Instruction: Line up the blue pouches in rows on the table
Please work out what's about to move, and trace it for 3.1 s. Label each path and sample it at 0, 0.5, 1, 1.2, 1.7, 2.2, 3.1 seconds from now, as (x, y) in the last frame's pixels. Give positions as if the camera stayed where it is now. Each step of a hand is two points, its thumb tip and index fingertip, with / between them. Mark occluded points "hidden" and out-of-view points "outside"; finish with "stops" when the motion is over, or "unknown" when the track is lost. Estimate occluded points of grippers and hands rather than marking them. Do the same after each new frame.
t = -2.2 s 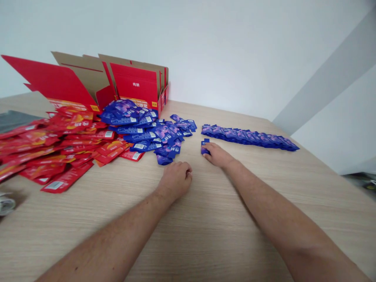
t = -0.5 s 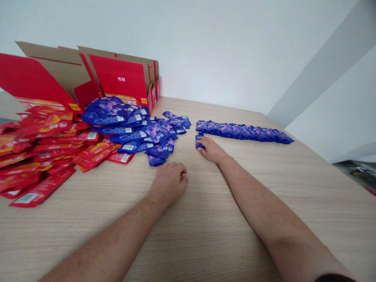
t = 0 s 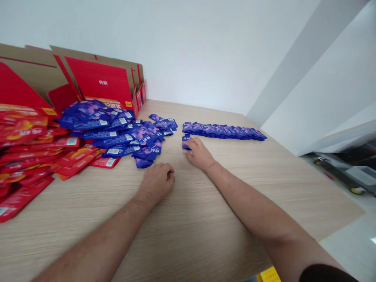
bunch of blue pouches: (145, 146) (145, 146) (145, 146) (145, 146) (145, 146) (147, 148) (143, 191)
left hand: (172, 175)/(173, 174) (170, 176)/(172, 175) (148, 166)/(151, 164) (120, 154)/(124, 151) (134, 160)/(136, 154) (127, 159)/(133, 154) (126, 161)/(133, 154)
right hand: (185, 151)/(182, 143) (178, 162)/(175, 153) (179, 167)/(176, 160) (180, 168)/(176, 160) (164, 150)/(166, 141) (131, 137)/(134, 126) (138, 198)/(137, 176)

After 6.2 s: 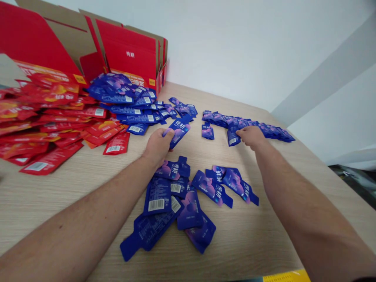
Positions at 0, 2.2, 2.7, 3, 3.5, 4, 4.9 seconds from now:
blue pouch: (234, 136) (214, 133) (217, 134) stops
blue pouch: (178, 132) hidden (183, 133) (183, 136) (187, 133) (206, 135) (227, 136)
right hand: (235, 133)/(236, 137) (212, 141)/(208, 132) (207, 135)/(206, 133) (186, 130)/(193, 135) (193, 133)/(196, 137) unknown

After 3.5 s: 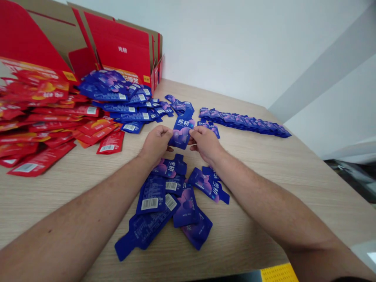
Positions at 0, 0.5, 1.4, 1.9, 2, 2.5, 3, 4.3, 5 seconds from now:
blue pouch: (182, 131) (202, 132) (224, 134) stops
blue pouch: (235, 181) (235, 181) (235, 181) (235, 181) (235, 181) (232, 176) (241, 177) (246, 138) (233, 136)
left hand: (173, 132)/(172, 134) (172, 135)/(172, 134) (173, 136)/(174, 134) (174, 136)/(174, 134) (174, 136)/(174, 134) (176, 136)/(175, 134) (195, 152)/(199, 147) (194, 155)/(195, 156) (195, 156)/(196, 158)

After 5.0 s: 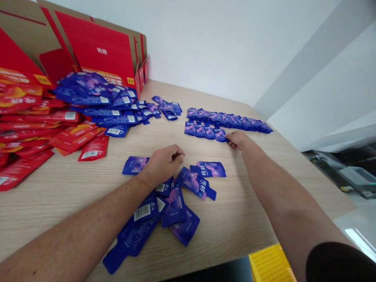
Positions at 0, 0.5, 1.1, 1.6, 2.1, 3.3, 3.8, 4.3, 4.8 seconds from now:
blue pouch: (210, 169) (210, 169) (210, 169) (210, 169) (210, 173) (235, 137) (228, 135) stops
left hand: (181, 157)/(183, 158) (182, 157)/(183, 159) (182, 158)/(183, 159) (190, 172)/(194, 167) (190, 184)/(195, 177) stops
right hand: (224, 137)/(225, 139) (222, 135)/(223, 139) (221, 135)/(222, 138) (224, 153)/(225, 154) (214, 171)/(209, 157) (237, 136)/(239, 137) (230, 136)/(232, 137) (231, 136)/(231, 137) (235, 133)/(234, 135)

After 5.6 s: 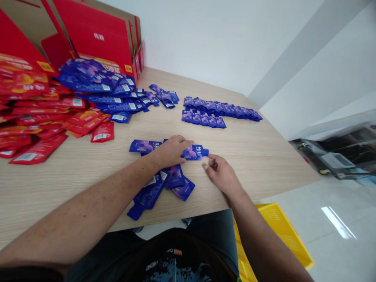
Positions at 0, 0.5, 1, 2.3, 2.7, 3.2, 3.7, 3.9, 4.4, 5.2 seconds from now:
blue pouch: (193, 152) (188, 143) (195, 138) (226, 125) stops
blue pouch: (175, 176) (175, 176) (175, 176) (175, 176) (175, 176) (175, 176) (187, 161) (208, 154) (244, 126) (232, 125)
left hand: (184, 158)/(193, 143) (181, 139)/(185, 133) (186, 140)/(186, 133) (167, 170)/(175, 155) (175, 163)/(183, 149) (163, 139)/(162, 130) (166, 143)/(164, 134) stops
right hand: (206, 166)/(206, 156) (200, 160)/(199, 157) (198, 140)/(200, 146) (227, 123)/(227, 125) (234, 123)/(233, 122) (201, 169)/(200, 161) (194, 163)/(190, 157) (216, 158)/(211, 154) (247, 130)/(247, 129) (234, 128)/(234, 127)

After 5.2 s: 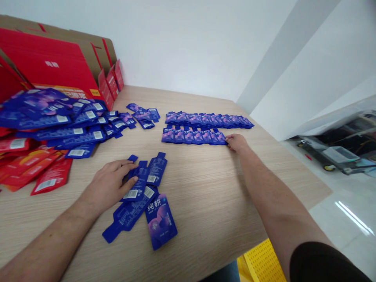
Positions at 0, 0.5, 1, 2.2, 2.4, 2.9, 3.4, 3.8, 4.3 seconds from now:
blue pouch: (161, 221) (161, 221) (161, 221) (161, 221) (161, 221) (156, 225) (153, 223) (161, 223) (173, 222)
right hand: (225, 140)/(224, 139) (225, 140)/(224, 136) (224, 139)/(222, 135) (219, 144)/(225, 134) (213, 162)/(215, 149) (162, 225)/(165, 200) (148, 233)/(161, 196) (164, 220)/(168, 195) (178, 214)/(180, 219)

